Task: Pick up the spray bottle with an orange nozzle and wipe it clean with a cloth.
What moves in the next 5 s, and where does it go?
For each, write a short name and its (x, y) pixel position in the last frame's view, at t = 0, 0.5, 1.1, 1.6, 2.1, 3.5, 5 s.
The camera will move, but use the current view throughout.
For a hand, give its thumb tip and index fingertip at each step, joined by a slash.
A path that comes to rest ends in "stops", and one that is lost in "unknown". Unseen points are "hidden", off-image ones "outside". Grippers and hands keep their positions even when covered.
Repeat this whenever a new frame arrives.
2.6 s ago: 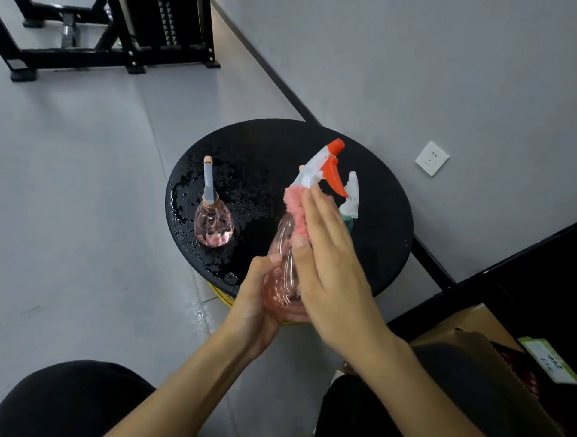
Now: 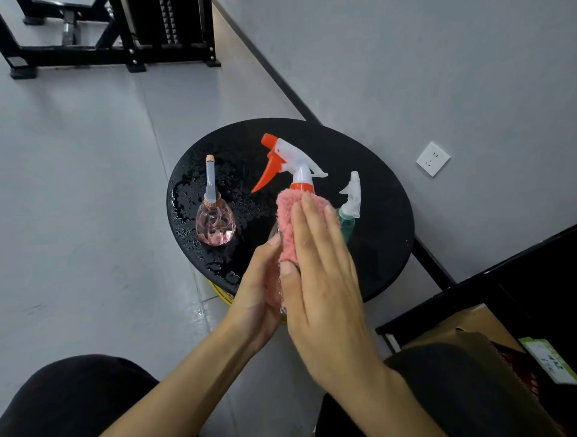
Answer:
clear pink spray bottle with orange nozzle: (296, 243) (297, 243) (295, 245) (296, 245) (298, 245) (310, 253) (305, 252)
pink cloth with checkered trim: (295, 216) (296, 207) (297, 216) (295, 214) (297, 207) (296, 180) (291, 175)
left hand: (283, 243)/(308, 237) (278, 242)/(305, 239) (279, 240)/(305, 237) (285, 241)/(308, 236) (287, 247)/(317, 249) (336, 297)/(324, 253) (329, 297)/(313, 243)
right hand: (292, 255)/(299, 196) (295, 238)/(301, 186) (295, 250)/(302, 196) (293, 245)/(302, 192) (293, 231)/(308, 178) (286, 208)/(285, 161) (275, 218)/(274, 169)

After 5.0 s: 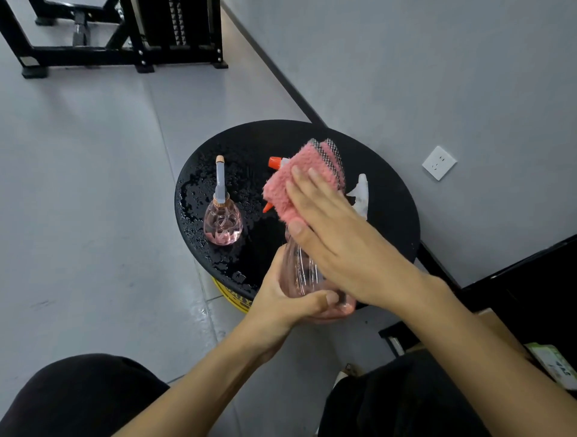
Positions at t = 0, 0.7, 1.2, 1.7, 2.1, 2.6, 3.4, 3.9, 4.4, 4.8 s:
pink cloth with checkered trim: (304, 177) (315, 174) (290, 170) (291, 178) (297, 177) (299, 178) (304, 177) (290, 188) (295, 186) (297, 188)
right hand: (288, 218)/(287, 170) (305, 194)/(326, 147) (284, 195)/(281, 154) (280, 213)/(269, 176) (307, 199)/(297, 163) (301, 201)/(296, 159) (287, 201)/(280, 163) (282, 208)/(277, 171) (270, 239)/(272, 179) (265, 231)/(269, 175)

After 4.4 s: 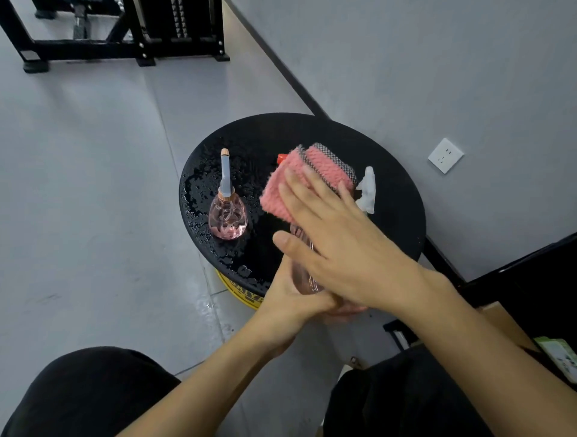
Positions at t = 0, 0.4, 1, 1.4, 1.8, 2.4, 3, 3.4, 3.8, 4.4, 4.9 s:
clear pink spray bottle with orange nozzle: (323, 245) (325, 245) (326, 244) (319, 242) (322, 243) (322, 238) (329, 242) (319, 236) (310, 226) (312, 232) (312, 235)
pink cloth with checkered trim: (304, 178) (305, 180) (309, 178) (309, 180) (310, 178) (307, 170) (311, 167) (316, 180) (319, 206) (318, 222) (318, 227)
left hand: (349, 300)/(337, 246) (351, 292)/(334, 245) (352, 294)/(333, 237) (347, 290)/(330, 235) (356, 297)/(336, 239) (346, 289)/(326, 235) (353, 300)/(333, 240) (343, 288)/(325, 237) (333, 275)/(312, 229) (325, 274)/(325, 234) (328, 279)/(329, 229)
right hand: (279, 232)/(280, 172) (274, 223)/(277, 168) (301, 207)/(305, 155) (298, 223)/(296, 173) (289, 220)/(286, 172) (291, 201)/(286, 158) (308, 192)/(312, 142) (331, 210)/(300, 182) (332, 253)/(308, 217) (319, 248)/(315, 198) (321, 242)/(324, 192)

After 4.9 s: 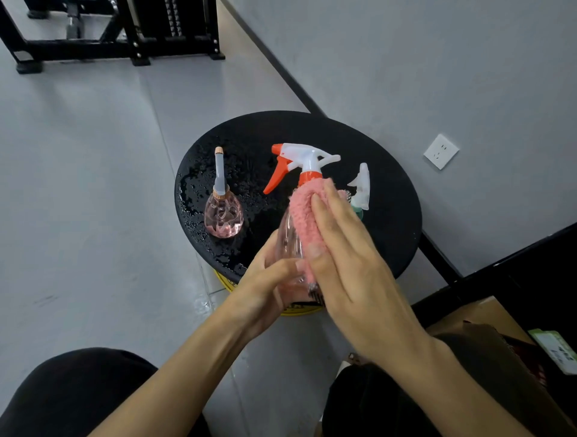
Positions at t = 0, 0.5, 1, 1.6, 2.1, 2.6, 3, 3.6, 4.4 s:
pink cloth with checkered trim: (309, 223) (314, 223) (311, 217) (303, 218) (295, 232) (302, 230) (312, 210) (303, 227) (289, 213)
left hand: (319, 274)/(322, 225) (305, 266)/(317, 224) (305, 272)/(336, 244) (293, 241)/(326, 241) (284, 235)/(317, 240) (289, 231)/(325, 234) (293, 239)/(334, 248) (282, 232)/(313, 258) (274, 228)/(318, 232)
right hand: (312, 237)/(315, 188) (314, 228)/(325, 177) (316, 209)/(311, 166) (306, 218)/(312, 168) (297, 232)/(303, 177) (300, 234)/(303, 181) (317, 205)/(319, 161) (291, 239)/(301, 186) (289, 208)/(295, 159)

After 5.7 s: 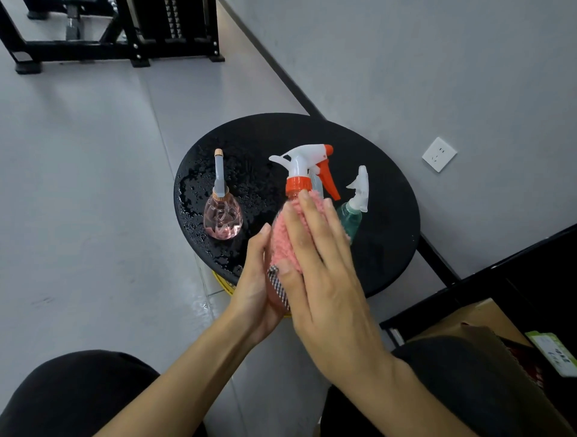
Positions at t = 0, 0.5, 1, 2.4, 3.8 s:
clear pink spray bottle with orange nozzle: (297, 234) (302, 235) (301, 237) (310, 237) (315, 244)
pink cloth with checkered trim: (293, 237) (303, 244) (298, 238) (312, 160) (320, 172)
left hand: (274, 227)/(318, 231) (276, 228)/(323, 233) (278, 227)/(318, 229) (315, 261)/(337, 249) (324, 270)/(340, 256)
right hand: (287, 253)/(289, 197) (290, 271)/(291, 214) (283, 263)/(300, 202) (303, 186)/(312, 141) (309, 192)/(303, 153)

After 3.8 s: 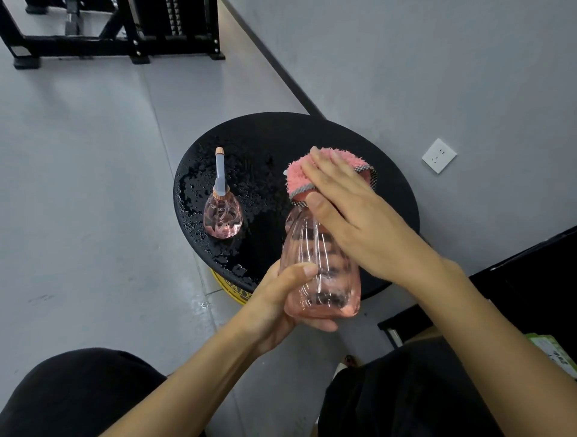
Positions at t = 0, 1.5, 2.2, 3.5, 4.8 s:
clear pink spray bottle with orange nozzle: (317, 245) (313, 236) (288, 211) (296, 227) (265, 202)
pink cloth with checkered trim: (323, 172) (330, 173) (335, 224) (295, 198) (320, 239)
left hand: (327, 271)/(342, 257) (321, 270)/(339, 247) (297, 229)/(309, 214) (282, 219)/(298, 203) (287, 226)/(257, 202)
right hand: (312, 192)/(306, 153) (331, 173)/(333, 134) (344, 222)/(335, 177) (299, 227)/(285, 190) (327, 220)/(315, 206)

